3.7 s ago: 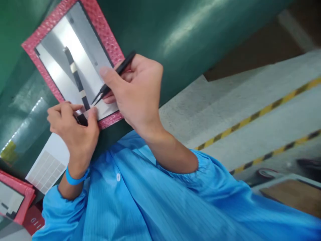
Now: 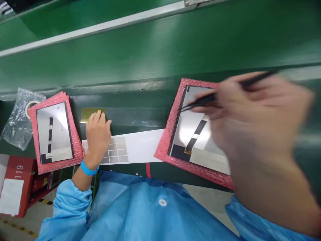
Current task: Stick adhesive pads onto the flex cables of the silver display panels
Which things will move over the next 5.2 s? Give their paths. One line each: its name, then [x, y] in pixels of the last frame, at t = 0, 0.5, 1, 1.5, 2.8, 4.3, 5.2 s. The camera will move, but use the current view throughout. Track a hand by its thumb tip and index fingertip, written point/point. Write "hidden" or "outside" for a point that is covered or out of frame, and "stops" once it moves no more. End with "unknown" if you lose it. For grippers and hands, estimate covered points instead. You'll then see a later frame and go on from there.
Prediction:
black tweezers: hidden [119, 98] [120, 98] [119, 99] [248, 127] [275, 133] [239, 139]
small yellow tape piece: hidden [105, 111] [105, 111] [107, 112] [201, 139] [209, 144] [199, 149]
left hand: [112, 120]/[110, 114] [114, 122]/[105, 111] [115, 122]/[106, 110] [116, 122]/[106, 110] [170, 147]/[174, 136] [193, 157]/[204, 142] [159, 169]/[158, 157]

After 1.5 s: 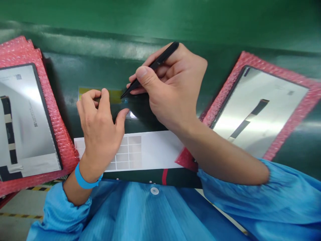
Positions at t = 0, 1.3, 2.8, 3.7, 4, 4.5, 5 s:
black tweezers: [150, 70] outside outside outside [207, 135] [184, 130] [217, 130]
small yellow tape piece: [117, 96] [243, 141] [236, 144] [219, 147] stops
grey adhesive pad: hidden hidden hidden hidden [142, 142] [143, 143] [155, 143]
left hand: [122, 111]/[109, 90] [206, 153]/[216, 139] [215, 158]/[235, 142] [184, 178]/[182, 163] [143, 155]/[143, 132] [146, 156]/[143, 132] [142, 153]/[145, 131]
right hand: [132, 63]/[146, 73] outside [319, 127]/outside [304, 125]/[292, 131] [194, 128]/[198, 124] [171, 128]/[176, 126] [231, 123]/[207, 121]

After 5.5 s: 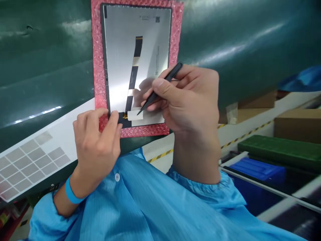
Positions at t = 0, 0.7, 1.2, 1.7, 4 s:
silver display panel on pink bubble wrap: [136, 66] [136, 66] [136, 66] [136, 66] outside
left hand: [116, 126]/[119, 114] [117, 127]/[119, 113] [118, 127]/[122, 114] [119, 127]/[128, 117] outside
right hand: [147, 77]/[155, 84] [139, 77]/[148, 83] [139, 79]/[148, 86] [139, 79]/[149, 86] unknown

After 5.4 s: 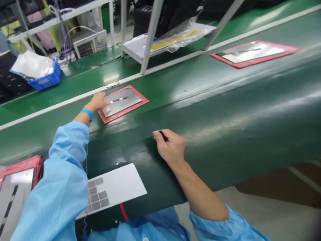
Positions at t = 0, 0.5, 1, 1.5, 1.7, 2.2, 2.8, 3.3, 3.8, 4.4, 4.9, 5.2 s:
black tweezers: [163, 136] [167, 127] [221, 143] [170, 162] [131, 173] [89, 155] [90, 151] [87, 151] [90, 149] [86, 151] [88, 149] [121, 139]
silver display panel on pink bubble wrap: [122, 103] [122, 98] [137, 120] [156, 147] stops
small yellow tape piece: hidden hidden hidden hidden hidden [83, 167] [83, 167] [83, 166] [82, 166] [82, 167] [83, 165] [115, 156]
left hand: [109, 103]/[106, 99] [119, 97]/[112, 97] unknown
right hand: [153, 133]/[152, 137] [163, 121]/[160, 132] [235, 126]/[212, 135] [170, 149]/[162, 153] [127, 171]/[125, 171] [81, 154]/[88, 154] [85, 151]/[87, 154] [83, 151]/[84, 155] [82, 149]/[87, 151] [81, 153]/[83, 155] [81, 148]/[85, 151] [112, 138]/[121, 139]

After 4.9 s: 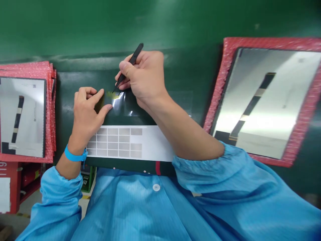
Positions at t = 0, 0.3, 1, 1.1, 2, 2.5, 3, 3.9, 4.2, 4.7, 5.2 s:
black tweezers: [128, 66] [270, 45] outside outside outside outside outside [165, 111] [176, 112] outside outside
small yellow tape piece: [111, 94] [210, 89] outside [319, 122] [250, 126] [251, 125] [243, 131] [243, 131] [243, 131] [243, 131] hidden
grey adhesive pad: [136, 131] [136, 131] [136, 131] [136, 131] [136, 131] [136, 131] [138, 130] [142, 129] [144, 131] [270, 129] [258, 128]
left hand: [109, 105]/[105, 92] [99, 98]/[102, 80] [225, 136]/[259, 124] [226, 137]/[260, 125] [229, 137]/[250, 129] [235, 142]/[251, 125] [167, 137]/[171, 121] [142, 145]/[137, 125] [139, 143]/[137, 123] [220, 138]/[231, 125] [228, 139]/[242, 125]
right hand: [113, 62]/[121, 69] [271, 22]/[243, 52] outside outside outside outside outside [148, 110]/[158, 114] [161, 110]/[164, 113] outside/[318, 100] [296, 94]/[304, 100]

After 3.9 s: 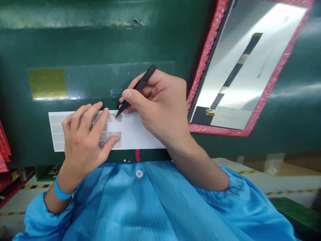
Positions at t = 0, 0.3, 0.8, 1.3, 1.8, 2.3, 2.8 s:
black tweezers: [136, 91] [147, 90] [308, 64] [304, 56] [299, 56] [293, 58] [291, 59]
grey adhesive pad: [115, 117] [116, 119] [234, 103] [226, 103] [224, 104] [222, 105] [214, 108]
left hand: [117, 136]/[109, 112] [114, 133]/[108, 110] [192, 118]/[204, 102] [198, 118]/[212, 102] [202, 116]/[215, 103] [202, 116]/[224, 104] [200, 116]/[222, 101]
right hand: [115, 92]/[129, 96] [127, 89]/[135, 94] [297, 50]/[280, 67] [268, 59]/[268, 68] [250, 62]/[267, 69] [244, 61]/[270, 68] [243, 63]/[266, 67]

